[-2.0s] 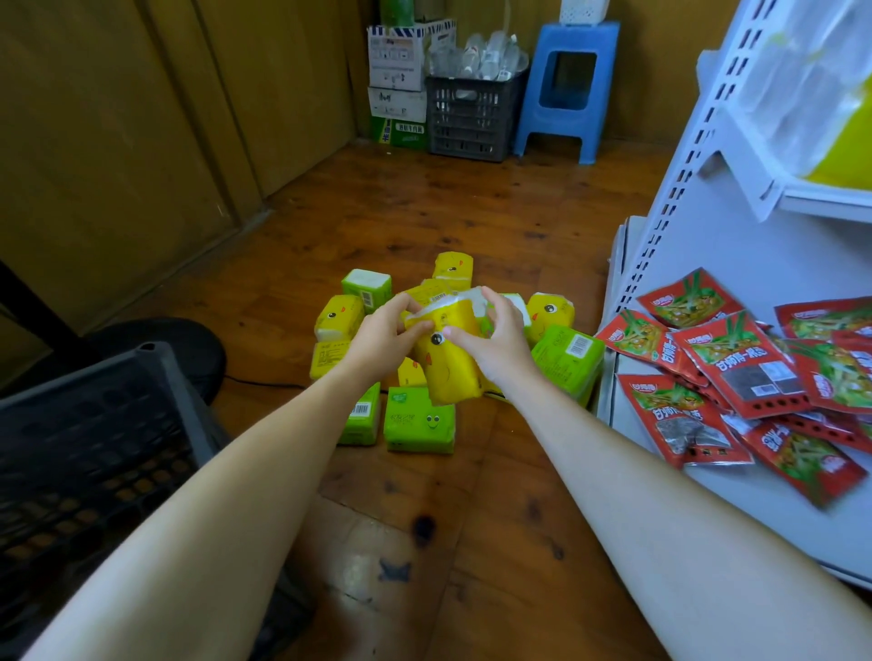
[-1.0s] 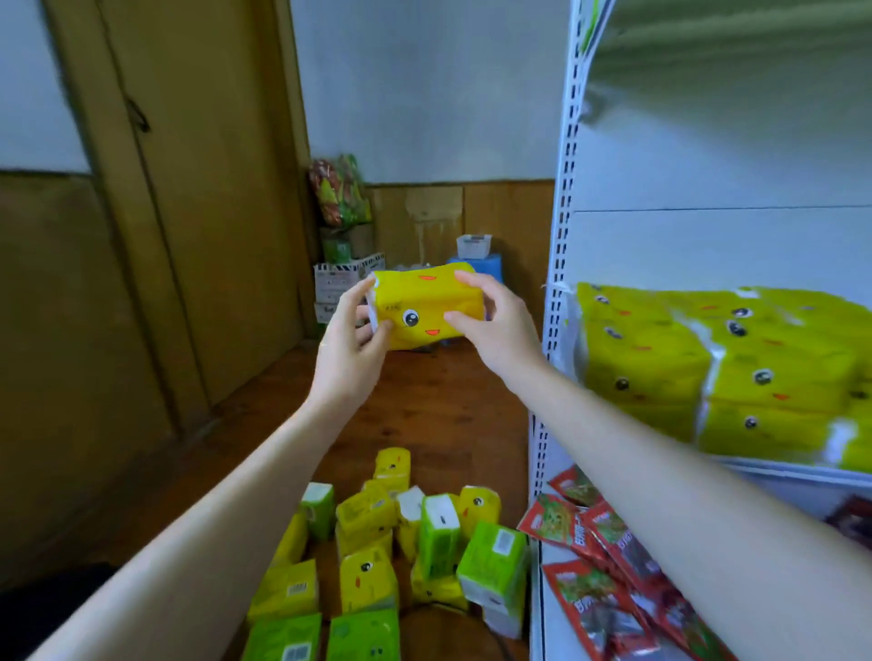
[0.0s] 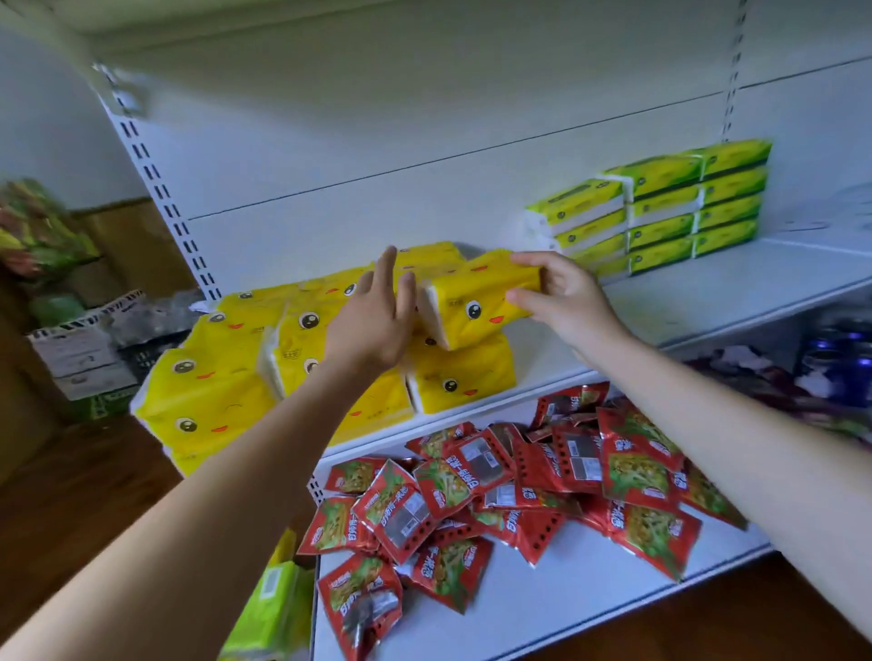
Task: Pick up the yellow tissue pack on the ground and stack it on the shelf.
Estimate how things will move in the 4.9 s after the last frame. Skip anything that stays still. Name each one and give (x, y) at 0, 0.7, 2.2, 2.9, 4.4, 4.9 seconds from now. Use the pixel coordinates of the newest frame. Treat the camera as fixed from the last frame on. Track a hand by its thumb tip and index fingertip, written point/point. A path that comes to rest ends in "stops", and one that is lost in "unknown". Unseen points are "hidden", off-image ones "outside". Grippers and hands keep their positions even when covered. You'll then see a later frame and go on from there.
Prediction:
yellow tissue pack with face: (480, 297) (457, 320) hidden hidden hidden hidden
left hand: (409, 271)/(392, 241) (456, 332)/(423, 274) outside outside outside outside
right hand: (510, 299)/(509, 264) (480, 319)/(495, 265) outside outside outside/(143, 656) outside

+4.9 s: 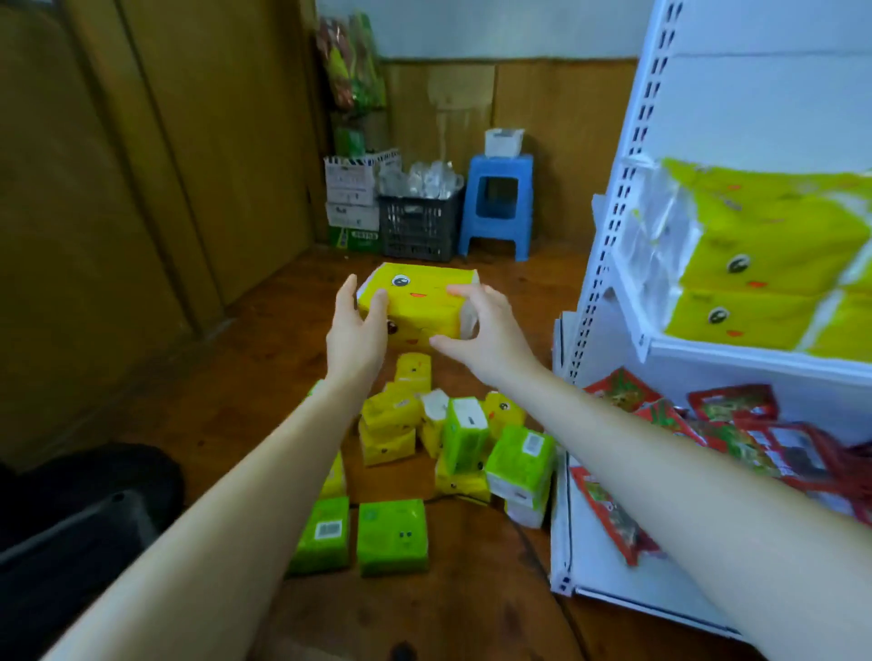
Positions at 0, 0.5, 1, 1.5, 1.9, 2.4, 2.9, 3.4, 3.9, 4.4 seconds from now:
yellow tissue pack with face: (416, 303) outside outside outside outside outside outside outside hidden hidden
left hand: (377, 287)/(351, 270) outside outside outside outside outside outside outside (581, 236)/(569, 216) (399, 448)/(393, 430)
right hand: (429, 335)/(444, 284) (700, 59)/outside outside outside outside outside outside outside (655, 189)/(659, 111) (450, 445)/(455, 401)

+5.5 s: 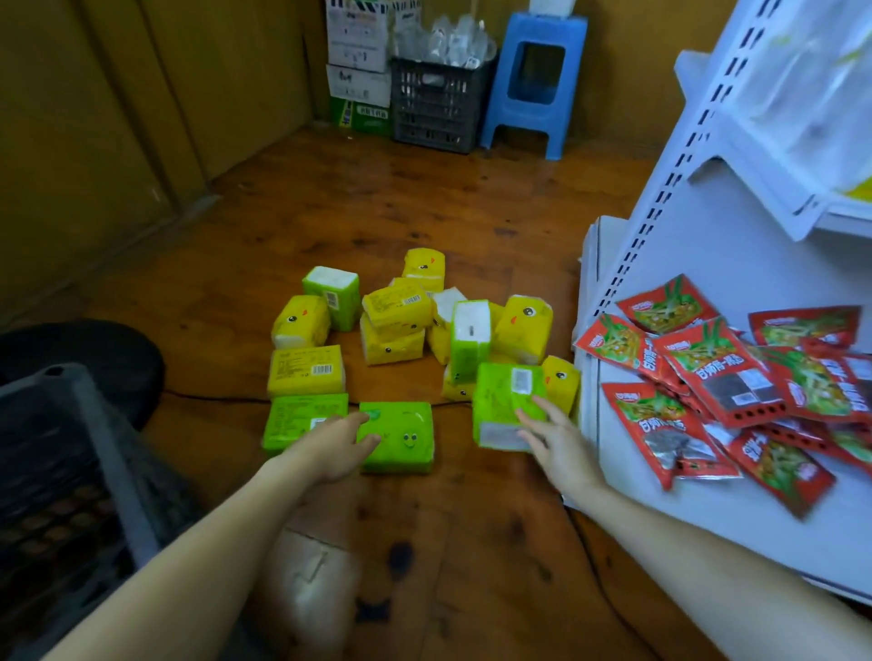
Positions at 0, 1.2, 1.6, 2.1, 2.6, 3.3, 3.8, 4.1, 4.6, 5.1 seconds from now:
yellow tissue pack with face: (556, 384) (550, 385) (566, 359) (507, 71) outside hidden outside outside outside outside
green tissue pack with barcode: (508, 403) (474, 467) stops
left hand: (379, 432)/(366, 410) (412, 420)/(398, 390) (547, 317)/(523, 277) (483, 22)/outside unknown
right hand: (519, 429)/(515, 407) (542, 398)/(554, 366) (573, 401)/(571, 336) (520, 112)/(631, 20) unknown

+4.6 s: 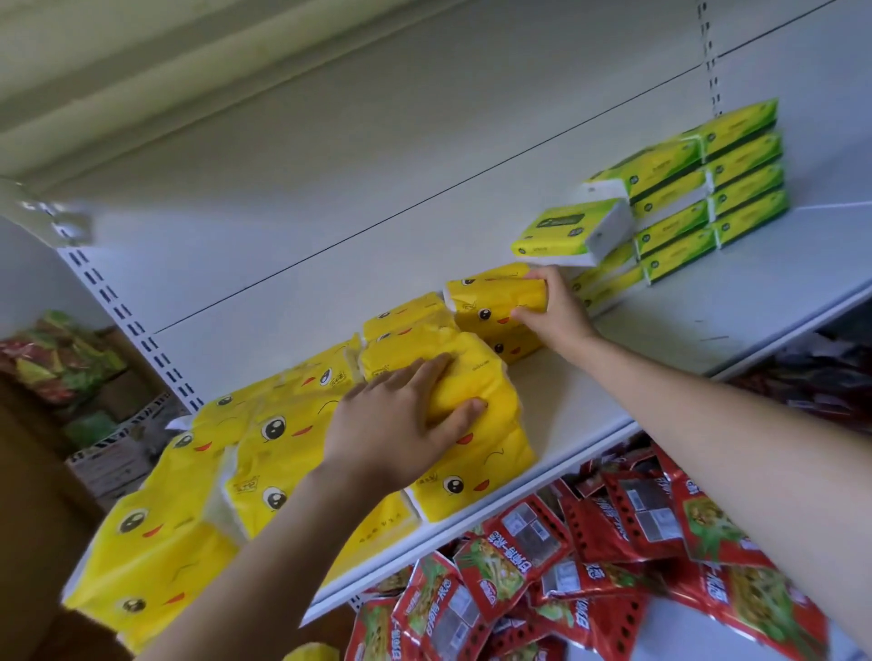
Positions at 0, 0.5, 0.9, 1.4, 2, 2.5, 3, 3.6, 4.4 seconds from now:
flat yellow-green tissue pack: (572, 233) (624, 280) (624, 280) (614, 263) (588, 213) (556, 231) (573, 214) (566, 210) hidden
left hand: (481, 399)/(454, 336) (483, 403)/(459, 334) (485, 414)/(460, 338) (479, 419)/(456, 339) (482, 410)/(456, 344) (474, 393)/(442, 377) (478, 397)/(446, 377) (465, 406)/(443, 333) outside
right hand: (511, 310)/(525, 277) (502, 296)/(529, 264) (507, 294)/(532, 264) (567, 303)/(643, 229) (582, 266)/(612, 178) (595, 229)/(569, 209) (570, 288)/(548, 228) (555, 270)/(503, 233) outside

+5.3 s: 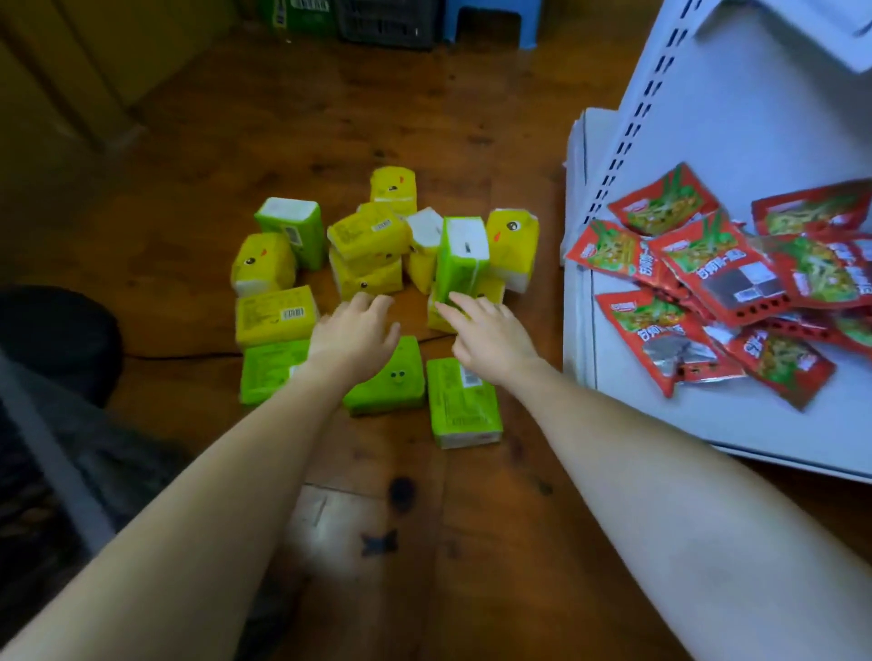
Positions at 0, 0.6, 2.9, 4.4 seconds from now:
green tissue pack with white end: (462, 256) (470, 242) (364, 306) (364, 306)
yellow tissue pack with face: (463, 305) (483, 304) hidden outside
left hand: (399, 318)/(388, 290) (492, 278)/(488, 226) unknown
right hand: (457, 333)/(437, 292) (474, 327)/(484, 293) unknown

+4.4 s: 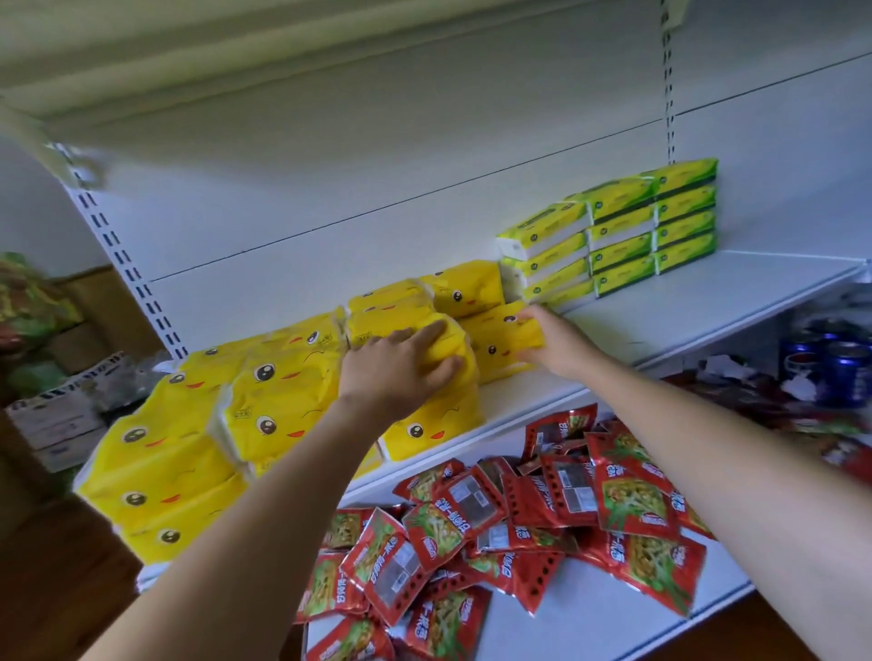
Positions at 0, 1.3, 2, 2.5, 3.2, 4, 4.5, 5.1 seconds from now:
yellow tissue pack with face: (501, 341) (439, 370) hidden hidden hidden hidden hidden hidden
yellow tissue pack with face: (244, 638) (244, 638) (244, 638) (244, 638) (247, 635) outside outside outside
left hand: (461, 353)/(442, 310) (152, 404)/(142, 371) outside outside outside outside outside outside
right hand: (512, 352)/(515, 312) (240, 385)/(221, 344) outside outside outside/(269, 627) outside outside outside

